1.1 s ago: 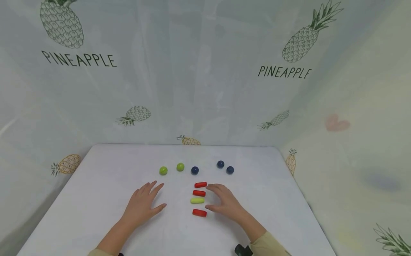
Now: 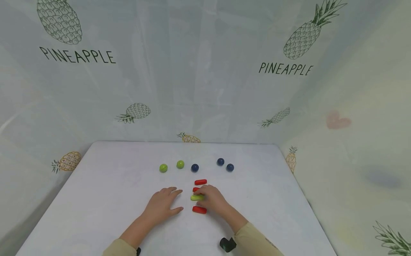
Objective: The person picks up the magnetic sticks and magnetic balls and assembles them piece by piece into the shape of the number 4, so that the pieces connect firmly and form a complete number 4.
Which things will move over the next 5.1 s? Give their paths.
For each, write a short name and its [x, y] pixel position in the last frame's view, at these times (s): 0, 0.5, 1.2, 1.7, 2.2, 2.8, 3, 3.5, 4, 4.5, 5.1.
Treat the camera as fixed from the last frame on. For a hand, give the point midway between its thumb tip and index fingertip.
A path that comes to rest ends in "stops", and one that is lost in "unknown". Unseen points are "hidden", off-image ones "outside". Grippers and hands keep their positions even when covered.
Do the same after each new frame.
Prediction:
lime green magnetic stick: [197, 198] [197, 197] [193, 193] [185, 187] [179, 183] [175, 181] [174, 180] [170, 180] [168, 178] stops
left hand: [181, 204] [181, 205] [176, 199] [169, 191] [163, 182] [161, 173] [160, 171] [162, 168] stops
right hand: [196, 202] [196, 202] [191, 196] [183, 190] [176, 186] [173, 183] [172, 181] [168, 180] stops

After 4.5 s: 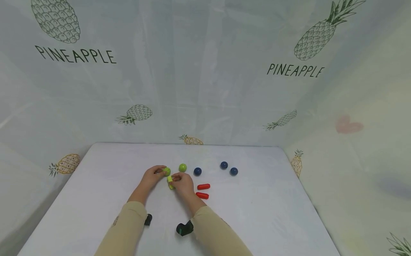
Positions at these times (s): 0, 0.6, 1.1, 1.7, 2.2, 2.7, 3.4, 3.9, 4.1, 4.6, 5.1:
right hand: [169, 182] [169, 182] [169, 182] [177, 175] [180, 171] [180, 169] [181, 169] [183, 168] [183, 166] [186, 169] [184, 176]

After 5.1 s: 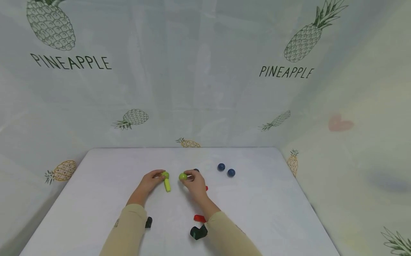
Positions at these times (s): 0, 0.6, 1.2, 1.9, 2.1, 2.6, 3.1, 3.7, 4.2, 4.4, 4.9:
green magnetic ball: [183, 177] [179, 184] [174, 190] [173, 193] [172, 194] [172, 193] [170, 193] [168, 194] stops
left hand: [164, 176] [164, 175] [164, 175] [164, 175] [164, 175] [163, 176] [164, 175] [163, 176] [160, 180] [161, 183] [164, 190]
right hand: [181, 179] [177, 186] [173, 192] [170, 196] [170, 197] [169, 196] [167, 196] [165, 197] [166, 196] [170, 196] [181, 196]

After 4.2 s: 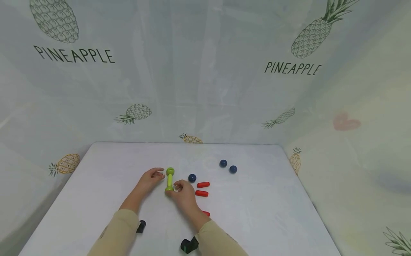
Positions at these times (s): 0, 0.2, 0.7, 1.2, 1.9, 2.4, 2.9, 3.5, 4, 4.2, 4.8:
red magnetic stick: [202, 193] [202, 193] [202, 193] [202, 193] [202, 193] [204, 194] [203, 194] [196, 190] [190, 189] [188, 189] [184, 189]
left hand: [163, 175] [164, 178] [166, 185] [168, 190] [169, 191] stops
right hand: [168, 191] [172, 191] [183, 191] [192, 193] [201, 196] [203, 198] [202, 197] [196, 195] [189, 193] [187, 193] [184, 193]

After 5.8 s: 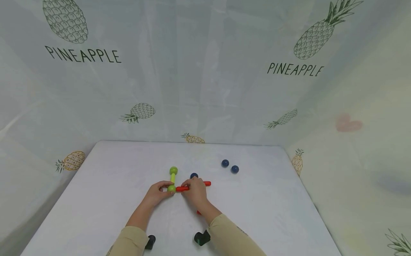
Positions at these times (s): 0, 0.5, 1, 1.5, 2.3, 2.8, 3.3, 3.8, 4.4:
right hand: [182, 192] [181, 194] [187, 190] [193, 185] [193, 180] [193, 179] [193, 181] [193, 183] [194, 187]

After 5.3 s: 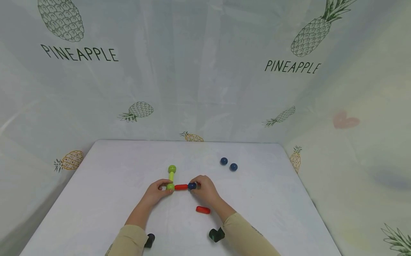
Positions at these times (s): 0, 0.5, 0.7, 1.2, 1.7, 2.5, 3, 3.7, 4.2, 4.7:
red magnetic stick: [201, 182] [201, 182] [201, 182] [201, 182] [201, 182] [203, 182] [203, 181] [198, 177] [193, 174] [193, 174]
right hand: [191, 190] [191, 191] [191, 191] [193, 190] [199, 186] [200, 185] [200, 185] [195, 180] [192, 176] [191, 173]

